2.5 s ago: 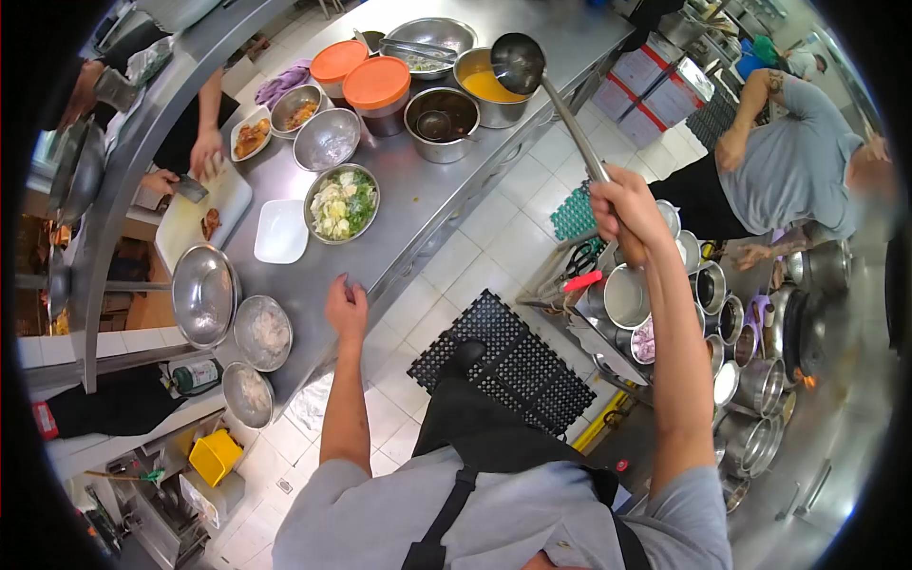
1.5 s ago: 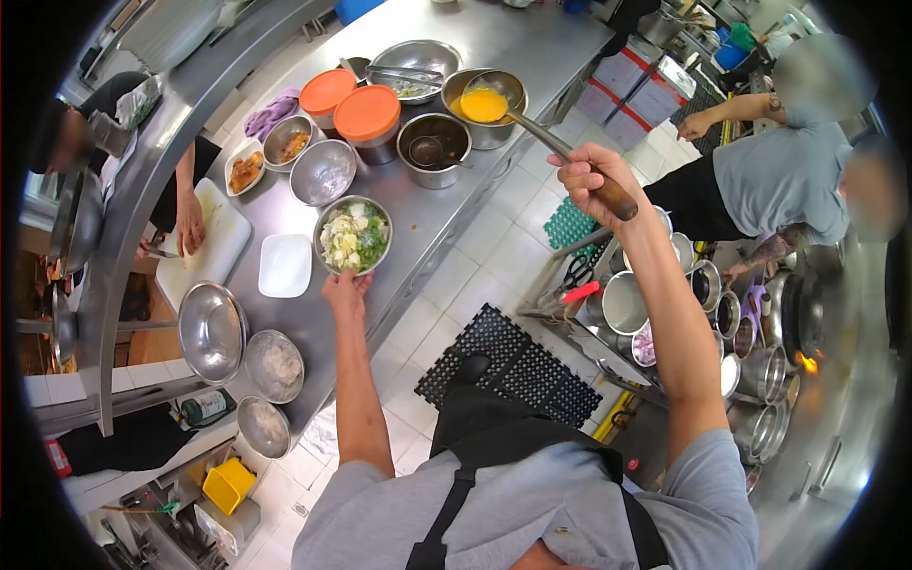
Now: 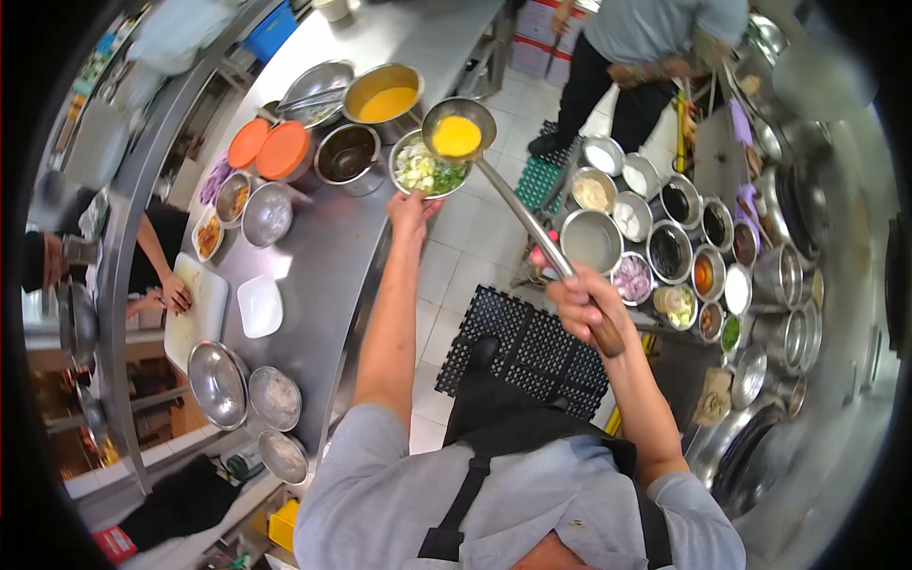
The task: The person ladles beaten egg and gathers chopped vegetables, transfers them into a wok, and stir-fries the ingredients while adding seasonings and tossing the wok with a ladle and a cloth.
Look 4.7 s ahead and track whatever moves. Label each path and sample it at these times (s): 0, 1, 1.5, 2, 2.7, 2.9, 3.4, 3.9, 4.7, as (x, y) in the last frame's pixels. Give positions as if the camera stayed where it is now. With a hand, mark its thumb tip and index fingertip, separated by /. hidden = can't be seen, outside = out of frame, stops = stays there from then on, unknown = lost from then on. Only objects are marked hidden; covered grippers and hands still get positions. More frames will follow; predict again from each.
long steel ladle with wooden handle: (510, 202) (753, 500) (742, 481) (744, 482) (750, 488) (751, 485) (740, 487) (742, 489) (749, 493)
steel bowl for chopped vegetables and rice: (429, 167) (740, 451) (738, 413) (747, 415) (745, 406) (743, 415) (735, 423) stops
left hand: (424, 191)/(422, 185) (737, 444)/(736, 443) (737, 403)/(735, 403) (744, 402)/(743, 403) (741, 397)/(741, 398) (741, 405)/(740, 406) (731, 416)/(730, 416) (734, 419)/(733, 419) (737, 423)/(735, 422)
right hand: (573, 279)/(542, 263) (733, 517)/(734, 509) (726, 487)/(725, 482) (726, 481)/(724, 483) (728, 492)/(727, 494) (734, 490)/(732, 491) (718, 502)/(718, 498) (725, 498)/(726, 496) (727, 510)/(726, 508)

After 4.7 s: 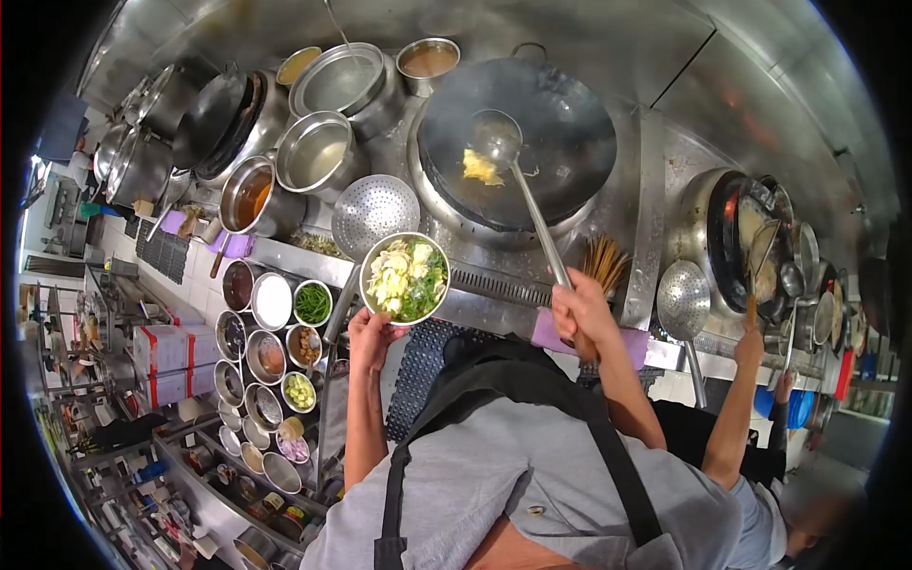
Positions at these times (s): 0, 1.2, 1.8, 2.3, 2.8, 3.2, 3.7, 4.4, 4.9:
long steel ladle with wooden handle: (534, 214) (615, 215) (612, 196) (571, 237) (564, 221) (558, 210) (552, 196) (532, 192) (546, 214)
steel bowl for chopped vegetables and rice: (405, 278) (502, 112) (495, 115) (350, 371) (351, 566) outside hidden hidden hidden
left hand: (385, 312)/(390, 306) (468, 135)/(470, 125) (466, 139)/(461, 137) (346, 401)/(348, 392) outside outside (419, 430)/(420, 418) (480, 256)/(484, 246) (503, 256)/(489, 255)
right hand: (555, 288)/(553, 283) (618, 321)/(632, 293) (635, 306)/(647, 265) (579, 270)/(582, 238) (408, 442)/(390, 434) (413, 437)/(415, 427) (581, 266)/(588, 230) (553, 255)/(559, 219) (560, 308)/(572, 267)

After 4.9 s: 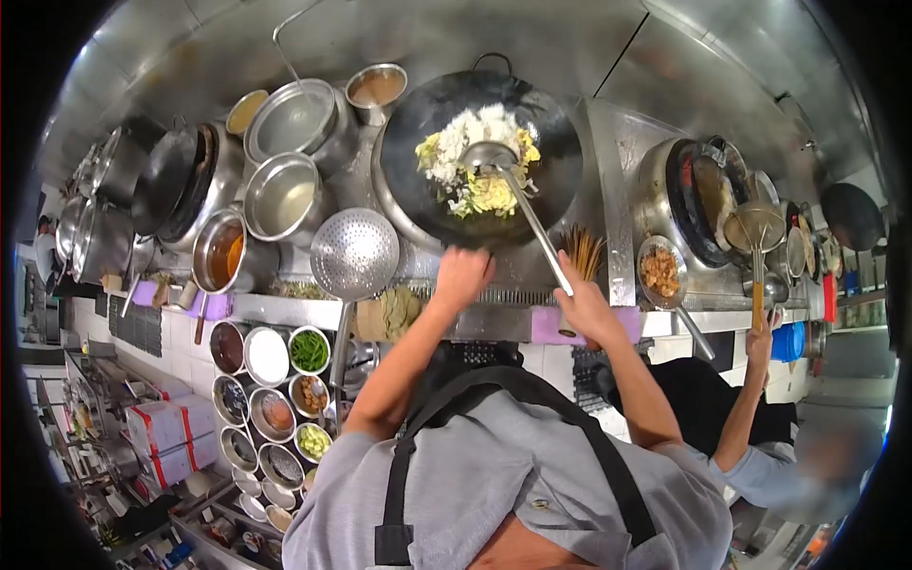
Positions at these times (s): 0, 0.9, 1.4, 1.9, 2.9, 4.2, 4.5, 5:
long steel ladle with wooden handle: (529, 217) (529, 128) (489, 135) (520, 106) (540, 114) (552, 116) (538, 106) (553, 106)
large black wok: (482, 158) (472, 176) (489, 170) (482, 182) (475, 203) (479, 210) (481, 196) (476, 206)
left hand: (492, 265)/(479, 267) (495, 281)/(479, 286) (494, 276)/(482, 276) (479, 287)/(465, 289) (483, 309)/(466, 310) (489, 312)/(469, 315) (473, 313)/(460, 310) (466, 323)/(456, 319)
right hand: (561, 301)/(562, 261) (525, 31)/(531, 39) (455, 78)/(463, 79) (500, 39)/(503, 49) (531, 39)/(528, 44) (555, 25)/(549, 29) (528, 29)/(526, 36) (548, 6)/(547, 13)

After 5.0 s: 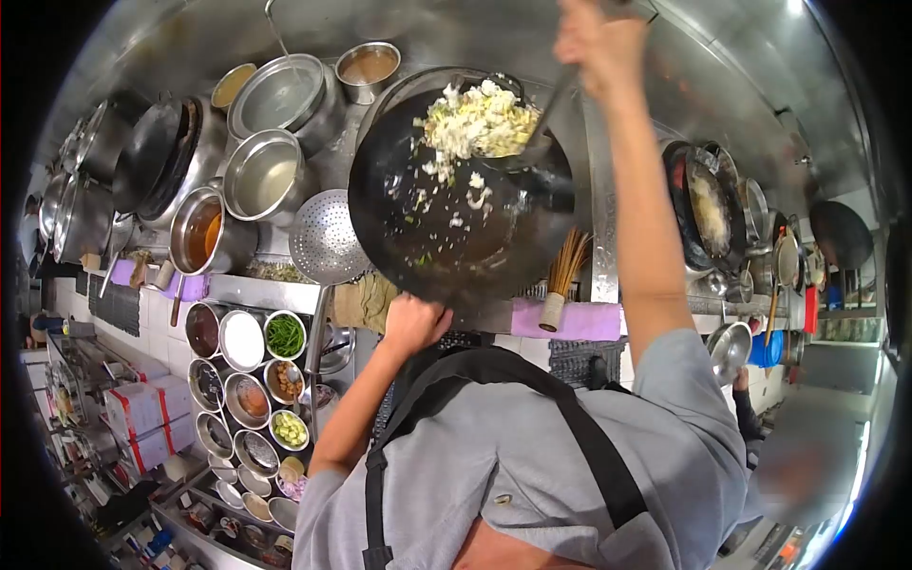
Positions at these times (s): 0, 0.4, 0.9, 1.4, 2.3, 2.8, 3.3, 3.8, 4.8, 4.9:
long steel ladle with wooden handle: (556, 97) (516, 95) (557, 97) (563, 114) (547, 65) (509, 66) (442, 108) (499, 107) (552, 98) (525, 139)
large black wok: (462, 192) (468, 183) (465, 196) (474, 198) (500, 182) (503, 159) (476, 159) (467, 167) (464, 200) (461, 184)
left hand: (446, 314)/(436, 309) (459, 300)/(444, 302) (462, 312)/(447, 312) (465, 305)/(446, 308) (477, 276)/(457, 278) (486, 253)/(470, 257) (471, 266)/(453, 269) (459, 270)/(446, 273) (463, 310)/(447, 309) (477, 265)/(458, 266)
right hand: outside/(560, 0) (495, 12)/(505, 36) (561, 17)/(553, 23) (571, 23)/(567, 26) (535, 61)/(541, 56) (494, 53)/(497, 60) (407, 83)/(421, 87) (479, 47)/(486, 57) (560, 2)/(553, 14) (520, 41)/(520, 47)

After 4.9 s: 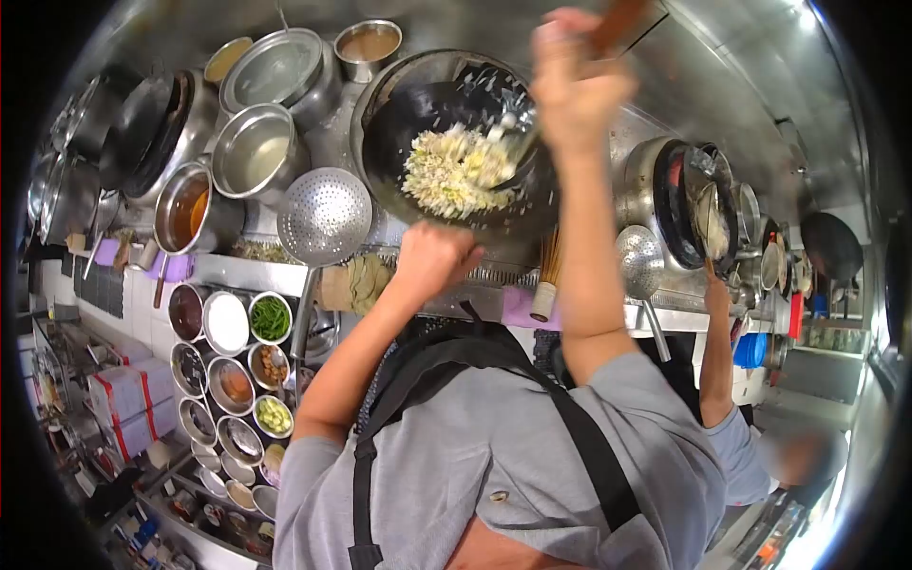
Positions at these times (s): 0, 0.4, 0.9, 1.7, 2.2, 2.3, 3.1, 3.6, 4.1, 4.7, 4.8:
long steel ladle with wooden handle: (542, 125) (559, 108) (555, 101) (567, 111) (573, 108) (491, 102) (538, 125) (494, 110) (502, 102) (552, 86) (590, 89)
large black wok: (463, 168) (461, 180) (470, 164) (467, 179) (471, 175) (482, 150) (466, 155) (474, 150) (474, 148) (465, 172) (459, 188)
left hand: (476, 252)/(456, 252) (465, 277)/(443, 279) (477, 256)/(456, 258) (477, 271)/(460, 270) (468, 268)/(447, 270) (465, 249)/(447, 249) (474, 235)/(457, 236) (464, 243)/(448, 241) (464, 261)/(452, 259) (447, 287)/(431, 290) (449, 300)/(431, 302)
right hand: (547, 25)/(545, 32) (572, 15)/(569, 29) (551, 13)/(552, 40) (583, 24)/(577, 28) (598, 9)/(588, 17) (473, 45)/(483, 54) (521, 62)/(518, 65) (480, 53)/(485, 53) (487, 46)/(502, 45) outside/(561, 25) outside

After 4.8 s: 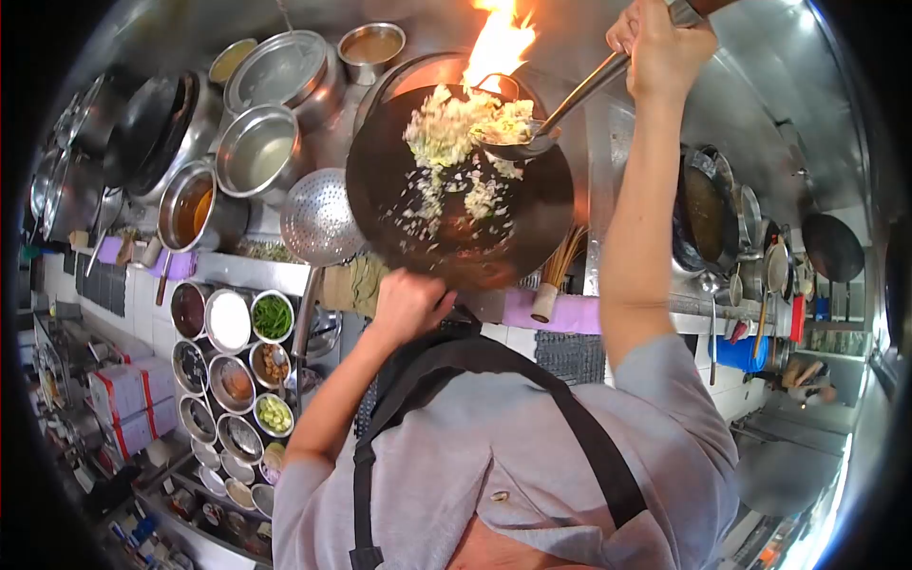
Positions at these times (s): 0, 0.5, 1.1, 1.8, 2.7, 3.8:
long steel ladle with wooden handle: (587, 87) (536, 103) (478, 90) (547, 92) (539, 72) (488, 84)
large black wok: (460, 187) (463, 176) (478, 151) (463, 178) (456, 126) (456, 126)
left hand: (450, 298)/(431, 300) (478, 260)/(460, 262) (468, 252)/(451, 256) (480, 266)/(461, 269) (432, 245)/(425, 241) (395, 318)/(392, 312)
right hand: outside (537, 18)/(536, 33) (451, 32)/(463, 56) (557, 13)/(554, 19) (535, 9)/(531, 11) (466, 39)/(463, 40)

